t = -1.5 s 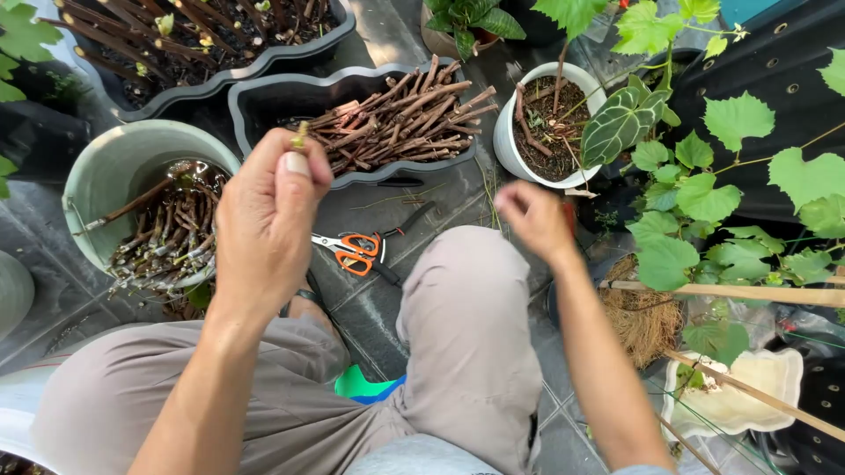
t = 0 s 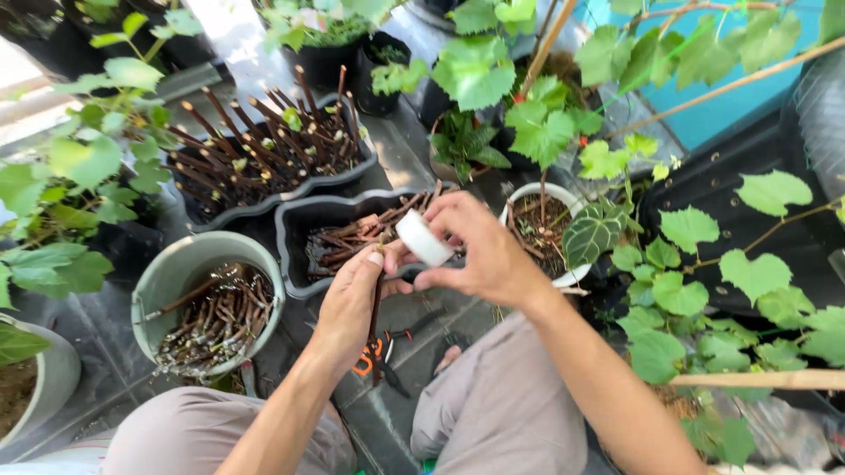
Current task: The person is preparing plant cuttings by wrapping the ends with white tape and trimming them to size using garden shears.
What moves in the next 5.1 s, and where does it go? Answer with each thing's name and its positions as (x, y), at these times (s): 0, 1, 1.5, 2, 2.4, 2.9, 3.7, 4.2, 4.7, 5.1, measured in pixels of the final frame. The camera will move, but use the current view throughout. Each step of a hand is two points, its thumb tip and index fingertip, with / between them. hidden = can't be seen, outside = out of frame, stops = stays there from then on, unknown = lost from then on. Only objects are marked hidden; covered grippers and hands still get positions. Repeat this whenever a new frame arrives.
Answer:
white tape roll: (424, 239) (396, 272) (405, 276) (406, 276) (396, 280) (392, 291) (392, 297) (395, 301) stops
brown cutting with green bud tip: (375, 303) (361, 325) (384, 292) (385, 294) (370, 299) (365, 324) (358, 349) stops
left hand: (380, 254)/(388, 277) (360, 271)/(377, 291) (385, 288)/(395, 305) (383, 288)/(396, 307) (371, 282)/(390, 300) (372, 285)/(389, 305) (377, 289)/(394, 307) stops
right hand: (412, 290)/(435, 245) (408, 308)/(390, 248) (415, 290)/(408, 250) (419, 282)/(415, 269) (407, 287)/(398, 266) (404, 287)/(406, 287) (406, 293)/(413, 294) stops

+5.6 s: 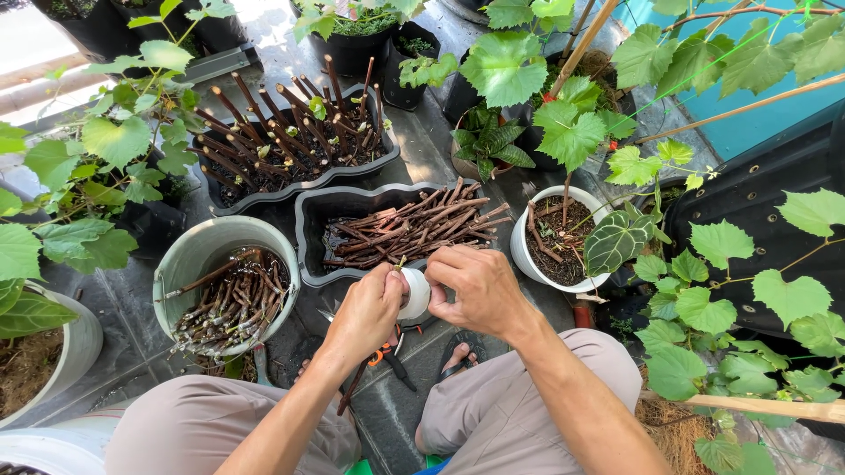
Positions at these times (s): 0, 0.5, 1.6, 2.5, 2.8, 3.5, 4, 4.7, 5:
white tape roll: (413, 293) (421, 298) (435, 271) (435, 275) (433, 271) (438, 266) stops
brown cutting with green bud tip: (371, 340) (374, 336) (391, 329) (392, 328) (380, 316) (381, 312) (382, 303) (384, 322) (388, 289)
left hand: (392, 279)/(406, 298) (391, 272)/(410, 289) (398, 277)/(402, 257) (404, 271)/(402, 258) (395, 265)/(398, 259) (388, 258)/(391, 253) (394, 257)/(396, 256) (391, 260)/(402, 259) (395, 261)/(404, 259)
right hand: (433, 280)/(442, 289) (455, 294)/(428, 256) (432, 281)/(441, 262) (427, 286)/(436, 269) (433, 287)/(442, 267) (430, 285)/(439, 268) (433, 289)/(447, 282) (433, 285)/(439, 278) (434, 285)/(439, 277)

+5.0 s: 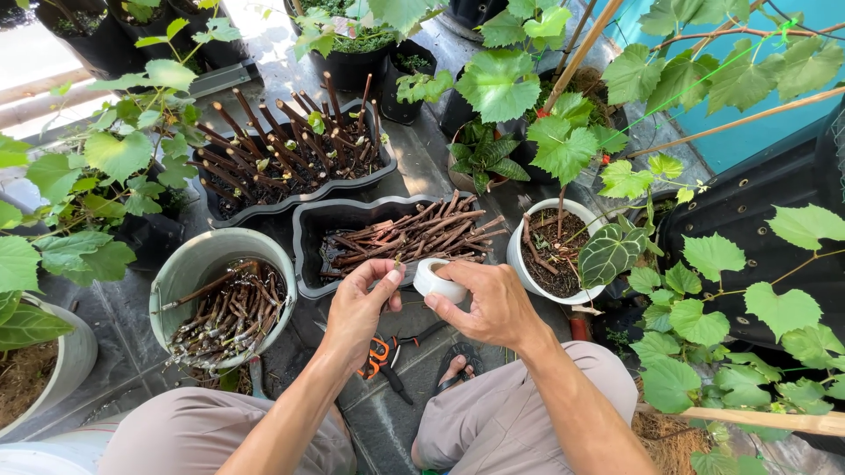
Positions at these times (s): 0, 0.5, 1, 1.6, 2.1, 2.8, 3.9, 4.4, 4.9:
white tape roll: (437, 280) (434, 281) (434, 282) (436, 281) (440, 279) (431, 298) (442, 271) (435, 272) (433, 279)
brown cutting with green bud tip: (387, 301) (382, 323) (387, 300) (380, 295) (382, 304) (374, 295) (379, 316) (380, 315) (384, 307)
left hand: (394, 273)/(402, 271) (394, 268)/(394, 264) (391, 268)/(402, 269) (385, 267)/(396, 264) (388, 267)/(397, 263) (377, 260)/(380, 252) (397, 272)/(398, 273) (396, 268)/(394, 262) (386, 260)/(397, 258)
right hand: (431, 297)/(437, 290) (428, 299)/(434, 292) (425, 295)/(433, 288) (425, 296)/(433, 288) (437, 295)/(435, 278) (438, 289)/(418, 280) (424, 297)/(430, 271) stops

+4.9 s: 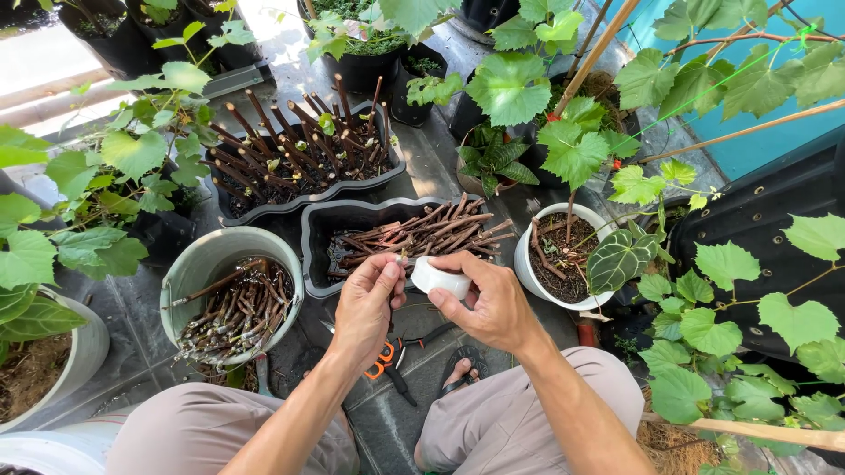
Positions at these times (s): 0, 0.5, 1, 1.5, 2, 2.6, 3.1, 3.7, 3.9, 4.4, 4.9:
brown cutting with green bud tip: (391, 306) (395, 324) (399, 291) (394, 303) (388, 301) (384, 317) (384, 307) (383, 325) (382, 312) (388, 305) (388, 315)
left hand: (393, 259)/(404, 258) (412, 276)/(406, 272) (402, 269)/(414, 269) (398, 261)/(402, 258) (383, 255)/(391, 257) (391, 262)/(388, 263) (390, 261)/(396, 257) (398, 268)/(399, 258) (396, 267)/(400, 258) (394, 264)/(397, 256) (401, 266)/(405, 265)
right hand: (435, 295)/(433, 268) (439, 293)/(437, 263) (442, 293)/(438, 263) (442, 277)/(428, 266) (434, 282)/(427, 264) (432, 297)/(432, 264) (438, 290)/(430, 271) (436, 291)/(430, 270) (431, 294)/(429, 273) (428, 291)/(428, 282) (438, 290)/(430, 283)

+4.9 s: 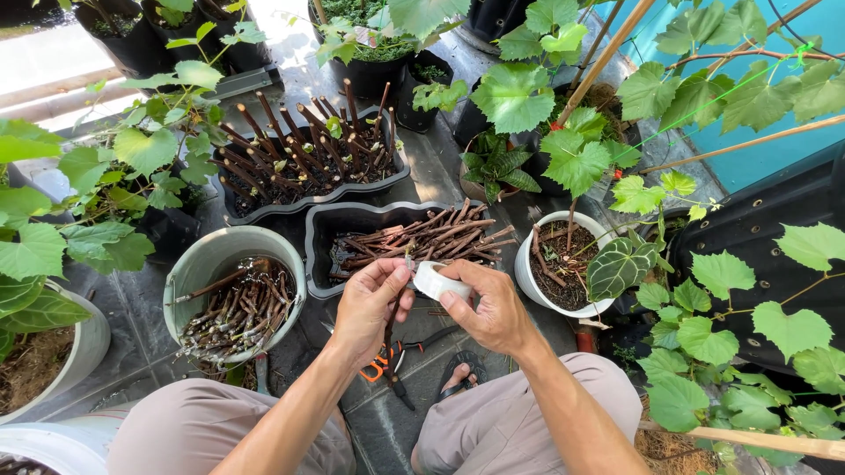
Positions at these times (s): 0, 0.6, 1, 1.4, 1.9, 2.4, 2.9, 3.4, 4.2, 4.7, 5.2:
white tape roll: (440, 282) (436, 286) (437, 286) (432, 285) (433, 287) (439, 273) (442, 280) (441, 283) (458, 281) (447, 306) (419, 316)
brown cutting with green bud tip: (392, 317) (394, 306) (394, 315) (394, 326) (391, 313) (395, 305) (392, 295) (354, 278) hidden hidden hidden
left hand: (406, 268)/(410, 267) (399, 264)/(413, 259) (408, 268)/(405, 267) (398, 266)/(412, 266) (401, 275)/(403, 275) (412, 289)/(409, 285) (404, 284)/(413, 285) (369, 258)/(399, 257) (226, 294)/(227, 291) (264, 308)/(272, 282) (419, 280)/(412, 279)
right hand: (443, 292)/(435, 286) (435, 295)/(436, 296) (436, 293)/(438, 298) (431, 296)/(434, 299) (424, 294)/(434, 296) (427, 285)/(443, 276) (433, 286)/(448, 287) (432, 288)/(450, 288) (447, 282)/(463, 290) (442, 314)/(453, 305) (417, 332)/(422, 323)

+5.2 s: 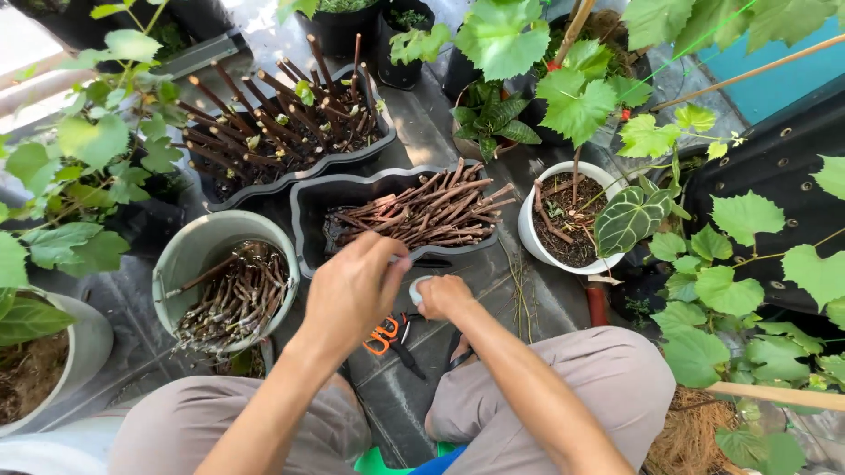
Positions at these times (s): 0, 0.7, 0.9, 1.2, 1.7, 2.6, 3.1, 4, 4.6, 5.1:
long brown cutting: hidden hidden hidden hidden (457, 198) (441, 229) (435, 235) (375, 239) (368, 227) (371, 230)
left hand: (409, 263)/(401, 261) (335, 222)/(353, 190) (346, 227)/(354, 204) (343, 224)/(348, 203) (340, 226)/(343, 205) (386, 254)/(384, 214) (390, 256)/(396, 253) (368, 228)/(389, 218) (359, 218)/(381, 206) (365, 220)/(386, 208)
right hand: (421, 307)/(426, 297) (434, 232)/(436, 236) (427, 209)/(428, 207) (415, 220)/(413, 221) (431, 192)/(427, 187) (465, 213)/(461, 216) (512, 191)/(463, 197) (416, 283)/(416, 278) (413, 325)/(416, 322) (412, 356)/(419, 313)

